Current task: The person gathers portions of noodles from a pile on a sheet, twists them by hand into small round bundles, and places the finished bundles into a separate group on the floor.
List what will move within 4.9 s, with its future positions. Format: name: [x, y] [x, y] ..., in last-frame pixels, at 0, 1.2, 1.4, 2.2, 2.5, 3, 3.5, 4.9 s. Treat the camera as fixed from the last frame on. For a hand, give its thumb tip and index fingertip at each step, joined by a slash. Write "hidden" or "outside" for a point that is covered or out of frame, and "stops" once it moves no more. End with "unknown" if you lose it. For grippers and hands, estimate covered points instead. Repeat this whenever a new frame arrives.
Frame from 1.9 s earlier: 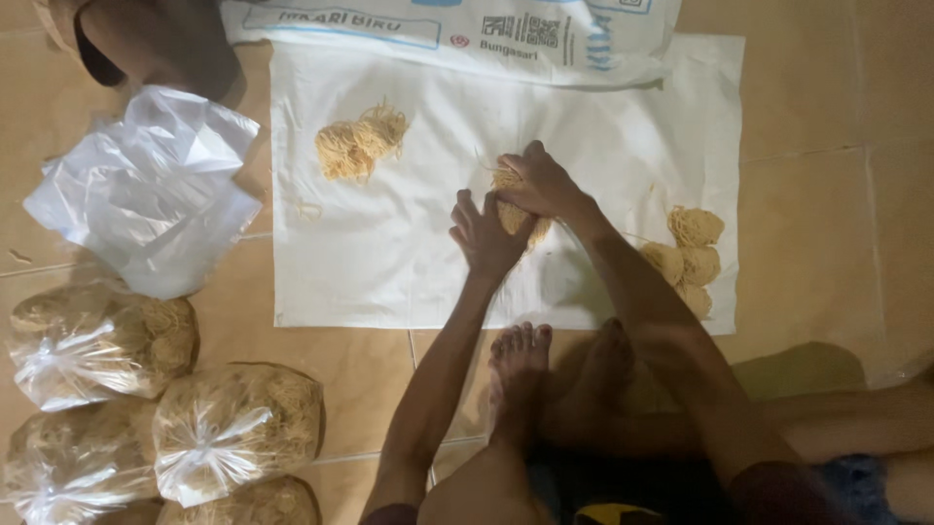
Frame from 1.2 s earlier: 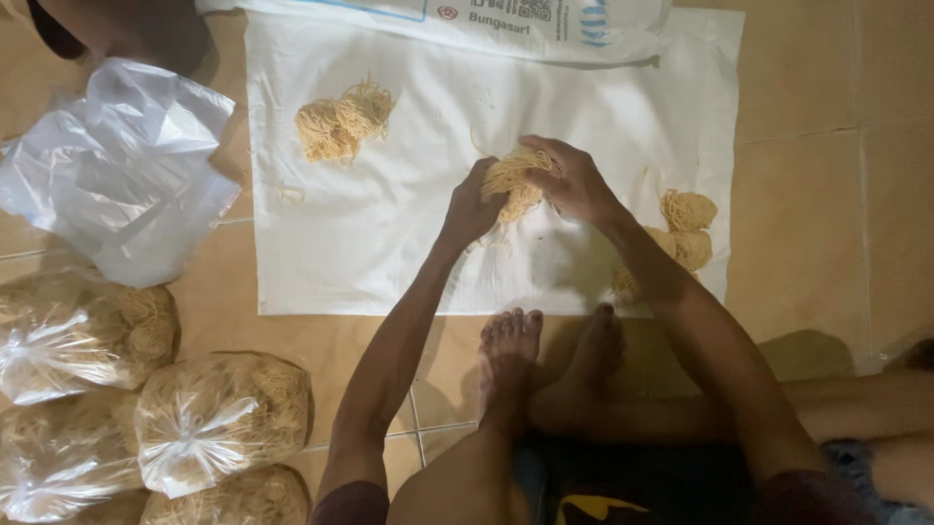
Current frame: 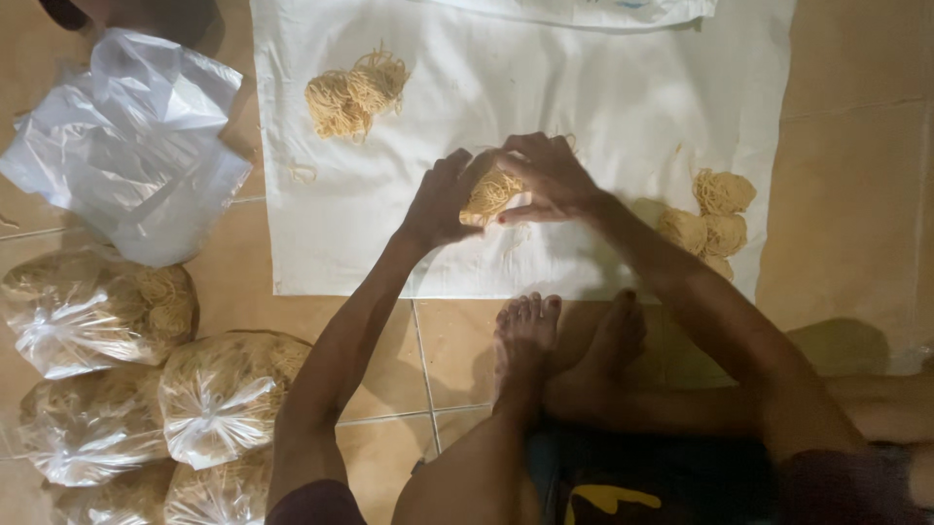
yellow noodle bundle: [492, 190] [502, 192] [520, 189] [492, 165] [454, 164] [472, 195] stops
left hand: [487, 240]/[494, 161] [492, 220]/[490, 181] [517, 252]/[519, 164] [505, 157]/[500, 129] [472, 135]/[451, 117] [489, 131]/[483, 118] [494, 150]/[481, 128] [479, 156]/[460, 133]
right hand: [497, 229]/[488, 169] [530, 202]/[515, 179] [554, 213]/[525, 168] [500, 164]/[499, 130] [462, 176]/[471, 117] [473, 203]/[457, 177] [471, 178]/[452, 137] [468, 186]/[432, 152]

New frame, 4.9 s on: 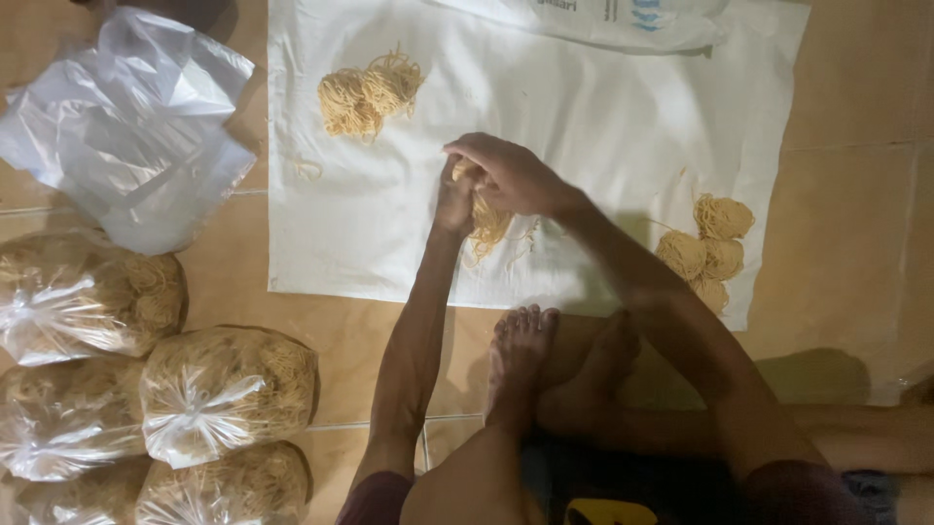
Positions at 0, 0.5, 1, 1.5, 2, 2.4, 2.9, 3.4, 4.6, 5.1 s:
yellow noodle bundle: [480, 198] [484, 211] [484, 213] [462, 180] [471, 201] [472, 208] [447, 191] [466, 213] [478, 224] [487, 213]
left hand: [493, 162]/[473, 138] [495, 186]/[478, 131] [509, 195]/[507, 144] [487, 168]/[475, 143] [503, 177]/[490, 147] [474, 166]/[476, 137] [465, 167]/[461, 159] [478, 199]/[483, 198] [491, 209]/[520, 180] [492, 181]/[506, 154]
right hand: [480, 192]/[447, 155] [471, 209]/[456, 179] [492, 223]/[479, 194] [476, 207]/[510, 166] [470, 220]/[455, 160] [465, 200]/[454, 165] [481, 244]/[479, 241] [475, 217]/[482, 176] [491, 239]/[492, 219] [484, 213]/[476, 191]

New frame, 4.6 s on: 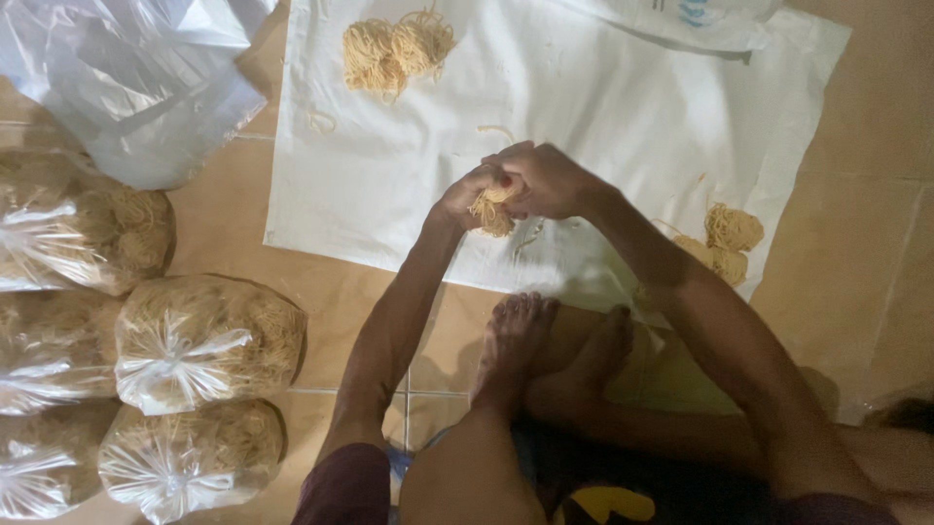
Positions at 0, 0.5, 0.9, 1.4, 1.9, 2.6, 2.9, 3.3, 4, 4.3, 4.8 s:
yellow noodle bundle: [496, 201] [507, 191] [505, 198] [508, 192] [516, 188] [528, 187] [527, 201] [544, 192] [717, 210] [705, 210] hidden
left hand: [512, 188]/[544, 163] [518, 159]/[533, 134] [516, 163]/[548, 143] [514, 164]/[533, 150] [542, 181]/[562, 171] [550, 199]/[533, 141] [549, 185]/[533, 159] [529, 186]/[531, 153] [614, 253]/[618, 226] [619, 256]/[629, 246] [584, 234]/[592, 227]
right hand: [508, 219]/[512, 198] [505, 191]/[500, 167] [482, 228]/[496, 184] [492, 211]/[485, 166] [494, 218]/[492, 164] [496, 226]/[507, 158] [504, 255]/[527, 157] [513, 202]/[537, 164] [700, 210]/[716, 203] [676, 206]/[693, 202] [665, 136]/[748, 95]

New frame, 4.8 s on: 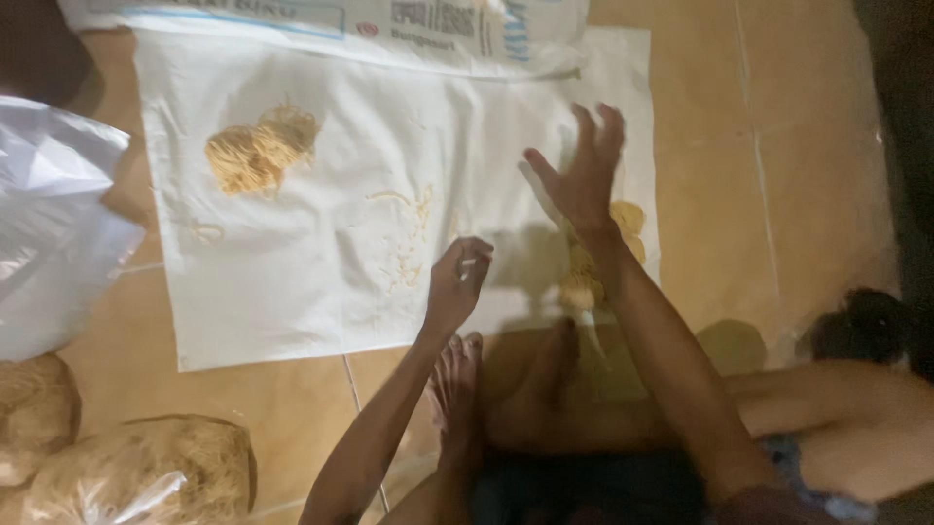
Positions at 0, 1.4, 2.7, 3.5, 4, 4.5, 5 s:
yellow noodle bundle: hidden [406, 199] [397, 208] [394, 213] [400, 214] [404, 216] [390, 215]
left hand: [485, 265]/[490, 257] [377, 266]/[373, 251] [382, 247]/[365, 204] [389, 234]/[360, 191] [417, 258]/[378, 178] [386, 240]/[393, 203] [377, 240]/[367, 205]
right hand: [523, 160]/[575, 111] [411, 225]/[412, 160] [420, 196]/[410, 180] [438, 220]/[439, 205] [413, 246]/[392, 181] [421, 222]/[413, 209] [413, 215]/[399, 201]

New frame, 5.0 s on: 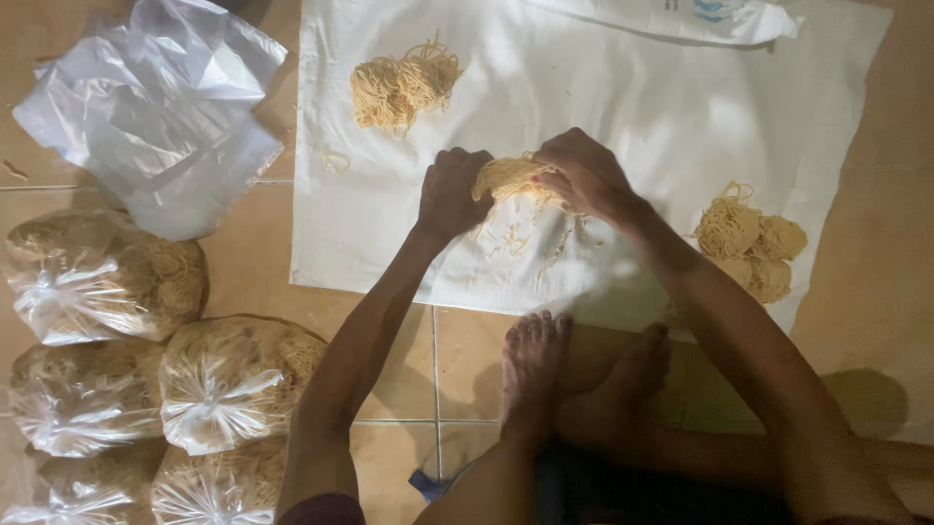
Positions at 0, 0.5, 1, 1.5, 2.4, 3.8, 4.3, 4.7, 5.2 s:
yellow noodle bundle: [514, 179] [526, 177] [524, 183] [524, 179] [519, 174] [512, 157] [492, 178] [507, 190] [523, 188]
left hand: [494, 202]/[493, 163] [520, 198]/[497, 167] [497, 207]/[505, 163] [502, 246]/[505, 156] [504, 235]/[498, 167] [565, 169]/[523, 120] [495, 133]/[497, 115] [500, 132]/[500, 94] [557, 225]/[552, 147]
right hand: [539, 184]/[528, 166] [531, 178]/[531, 153] [545, 177]/[527, 165] [550, 228]/[531, 148] [554, 189]/[546, 156] [507, 158]/[517, 134] [534, 182]/[548, 115] [514, 191]/[500, 160] [529, 199]/[523, 173]

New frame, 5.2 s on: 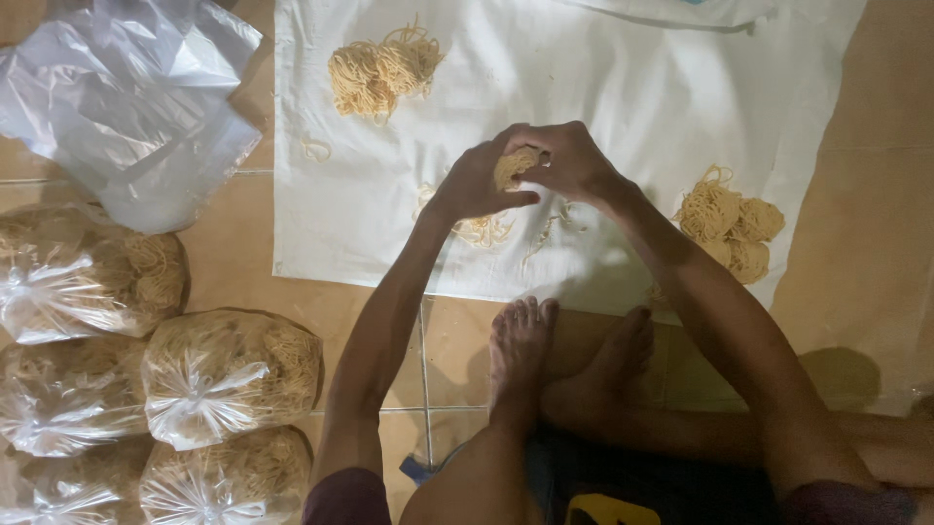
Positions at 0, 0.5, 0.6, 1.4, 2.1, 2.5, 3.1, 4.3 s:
yellow noodle bundle: [506, 175] [501, 186] [502, 176] [496, 200] [491, 192] [500, 201] [500, 218] [507, 206]
left hand: [541, 212]/[535, 133] [531, 207]/[511, 111] [549, 194]/[544, 141] [519, 177]/[502, 123] [508, 160]/[485, 114] [512, 172]/[496, 115] [526, 198]/[509, 127] [526, 183]/[507, 128]
right hand: [513, 186]/[506, 160] [527, 190]/[510, 169] [526, 181]/[507, 166] [507, 206]/[479, 140] [479, 192]/[494, 173] [488, 197]/[489, 182] [489, 218]/[464, 173] [499, 209]/[489, 173]

